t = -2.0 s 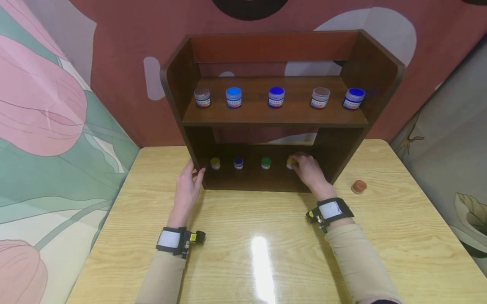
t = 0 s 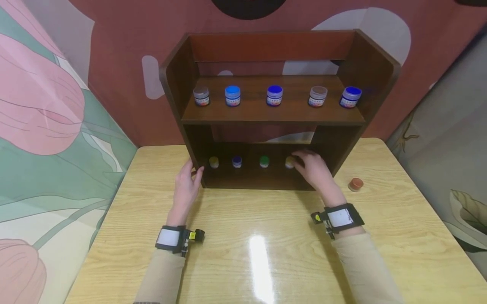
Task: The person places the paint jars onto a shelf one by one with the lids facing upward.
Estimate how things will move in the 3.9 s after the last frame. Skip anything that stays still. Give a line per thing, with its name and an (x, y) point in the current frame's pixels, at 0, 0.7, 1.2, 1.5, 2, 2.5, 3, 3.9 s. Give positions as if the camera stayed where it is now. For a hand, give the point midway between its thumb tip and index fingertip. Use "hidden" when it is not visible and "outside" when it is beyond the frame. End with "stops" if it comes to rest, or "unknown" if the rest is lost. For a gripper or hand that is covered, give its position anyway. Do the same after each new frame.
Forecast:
right hand: (295, 158) (311, 189) (341, 185) (350, 184) (355, 184) (354, 184) (352, 183) (348, 187)

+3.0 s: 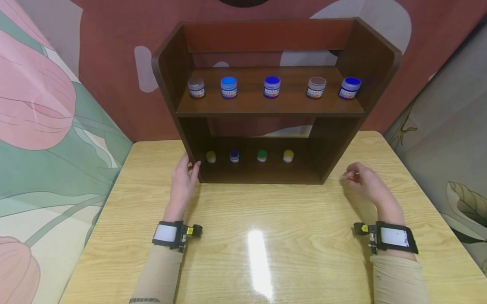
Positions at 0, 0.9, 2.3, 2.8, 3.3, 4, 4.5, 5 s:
small paint jar with reddish-brown lid: (350, 175) (345, 181) (345, 181) (345, 181) (346, 181) (343, 180) (339, 180) (336, 180)
right hand: (350, 177) (347, 181) (346, 179) (346, 179) (345, 179) (342, 180) (340, 180) (336, 181)

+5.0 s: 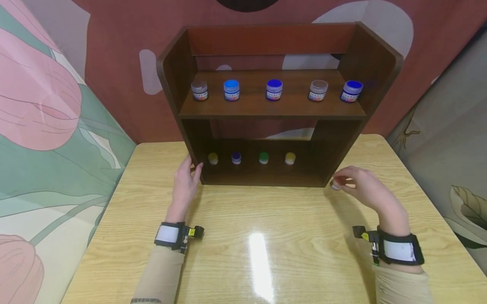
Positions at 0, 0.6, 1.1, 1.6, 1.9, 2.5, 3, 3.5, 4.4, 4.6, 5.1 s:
small paint jar with reddish-brown lid: (338, 182) (327, 181) (321, 181) (315, 180) (313, 176) (311, 170) (307, 166) (305, 161) (306, 160) (307, 161) hidden
right hand: (338, 184) (328, 182) (320, 181) (317, 178) (313, 174) (312, 169) (311, 168) (310, 163) (310, 159) stops

